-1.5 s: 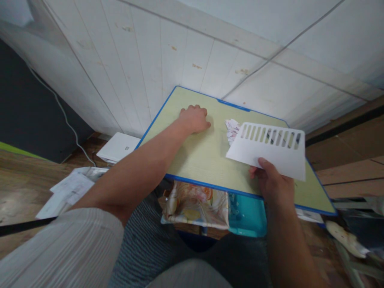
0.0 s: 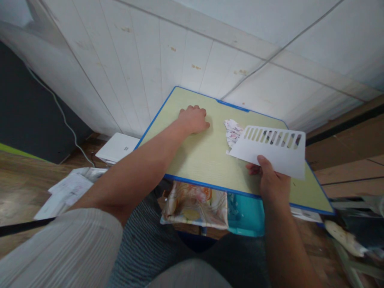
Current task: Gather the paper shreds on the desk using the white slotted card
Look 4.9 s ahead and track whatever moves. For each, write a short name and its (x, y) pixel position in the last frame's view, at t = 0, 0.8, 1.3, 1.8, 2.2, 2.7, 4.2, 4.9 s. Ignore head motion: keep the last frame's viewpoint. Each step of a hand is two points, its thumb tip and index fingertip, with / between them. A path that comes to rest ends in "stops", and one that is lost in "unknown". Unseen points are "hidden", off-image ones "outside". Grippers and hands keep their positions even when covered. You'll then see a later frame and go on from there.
white slotted card: (271, 151) (272, 153) (266, 152) (259, 152) (260, 152) (266, 149) (268, 153) (269, 153)
small white paper scrap: (227, 153) (226, 161) (226, 161) (219, 166) (218, 166) (221, 156) stops
right hand: (257, 155)/(256, 161) (259, 157)/(264, 158) (254, 158)/(254, 163) (247, 159)/(247, 171) (247, 160)/(245, 174) (251, 155)/(246, 167) (257, 160)/(259, 163) (257, 159)/(260, 162)

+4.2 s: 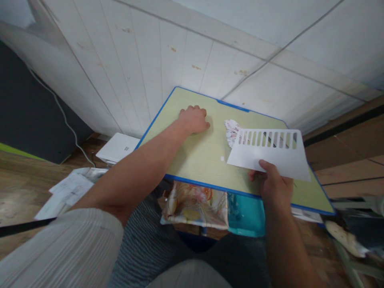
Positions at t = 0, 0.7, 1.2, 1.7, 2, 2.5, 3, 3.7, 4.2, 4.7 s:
white slotted card: (269, 153) (270, 154) (269, 153) (263, 153) (261, 153) (267, 152) (257, 154) (245, 156) (245, 157) (255, 155)
right hand: (258, 160)/(260, 163) (257, 159)/(261, 162) (257, 160)/(260, 161) (254, 163)/(257, 168) (252, 164)/(257, 170) (254, 158)/(254, 166) (246, 161)/(248, 176) (237, 166)/(239, 183) (236, 166)/(239, 183) (249, 165)/(251, 174)

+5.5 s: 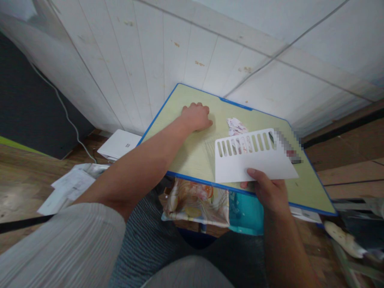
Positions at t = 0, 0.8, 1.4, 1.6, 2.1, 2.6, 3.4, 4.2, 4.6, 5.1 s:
white slotted card: (252, 156) (252, 155) (262, 152) (300, 161) (291, 151) (268, 147) (282, 174) (272, 130) (265, 124) (275, 118)
pile of paper shreds: (238, 130) (238, 130) (238, 130) (238, 130) (238, 130) (238, 130) (238, 130) (238, 130) (237, 134) (231, 137)
small white paper scrap: (225, 157) (225, 157) (225, 157) (225, 157) (225, 157) (227, 156) (249, 194) hidden hidden hidden
left hand: (209, 122)/(207, 114) (209, 122)/(207, 114) (210, 123)/(207, 114) (209, 122)/(206, 115) (206, 117)/(202, 114) stops
right hand: (244, 167)/(247, 180) (243, 164)/(246, 183) (255, 162)/(257, 162) (281, 164)/(292, 161) (276, 156)/(276, 162) (254, 153)/(249, 168) (278, 176)/(281, 186) (268, 134)/(269, 134) (261, 128)/(262, 130) (270, 123)/(270, 123)

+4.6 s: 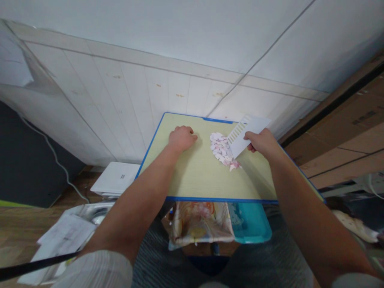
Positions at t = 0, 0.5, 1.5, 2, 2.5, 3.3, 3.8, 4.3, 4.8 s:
white slotted card: (245, 134) (252, 128) (213, 132) (219, 133) (268, 144) (270, 162) (265, 165) (267, 162) (272, 170)
left hand: (194, 136)/(192, 134) (193, 136)/(192, 134) (190, 132)/(191, 132) (191, 133)/(191, 133) (192, 133)/(191, 132) (193, 134)/(192, 134) (193, 133)/(192, 133) (191, 136)/(189, 134) (186, 144)/(183, 139)
right hand: (244, 138)/(244, 140) (250, 132)/(250, 133) (218, 133)/(218, 133) (221, 137)/(222, 136) (262, 150)/(266, 146) (257, 169)/(258, 177) (255, 174)/(254, 189) (257, 170)/(259, 179) (264, 177)/(266, 180)

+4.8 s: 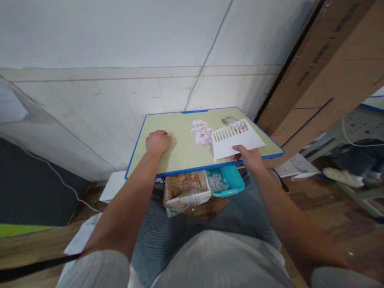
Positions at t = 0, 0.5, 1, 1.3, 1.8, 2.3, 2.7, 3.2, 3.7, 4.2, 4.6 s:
white slotted card: (236, 139) (238, 139) (238, 140) (239, 133) (236, 132) (233, 134) (232, 138) (231, 140) (232, 134) (218, 140) (220, 141)
left hand: (168, 137)/(167, 135) (168, 137)/(167, 135) (169, 137)/(167, 135) (170, 136)/(167, 133) (169, 137)/(167, 134) (167, 146)/(164, 141) stops
right hand: (231, 146)/(235, 149) (234, 146)/(237, 147) (235, 147)/(237, 145) (232, 141)/(234, 142) (229, 138)/(231, 141) (227, 142)/(231, 144) (230, 143)/(233, 142) (230, 144)/(233, 141) (226, 142)/(231, 144) (213, 148)/(218, 149) (215, 149)/(219, 151)

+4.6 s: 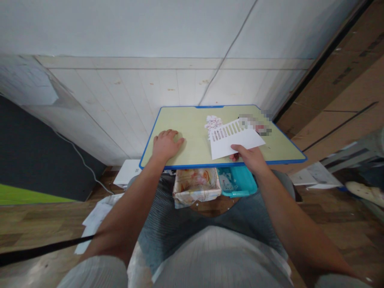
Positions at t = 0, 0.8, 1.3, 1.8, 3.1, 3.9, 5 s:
white slotted card: (235, 138) (232, 140) (241, 127) (240, 128) (239, 129) (234, 131) (239, 128)
right hand: (228, 146)/(232, 149) (227, 147)/(232, 151) (231, 134)/(234, 138) (231, 136)/(233, 142) (230, 137)/(234, 143) (226, 139)/(231, 145) (229, 136)/(232, 143)

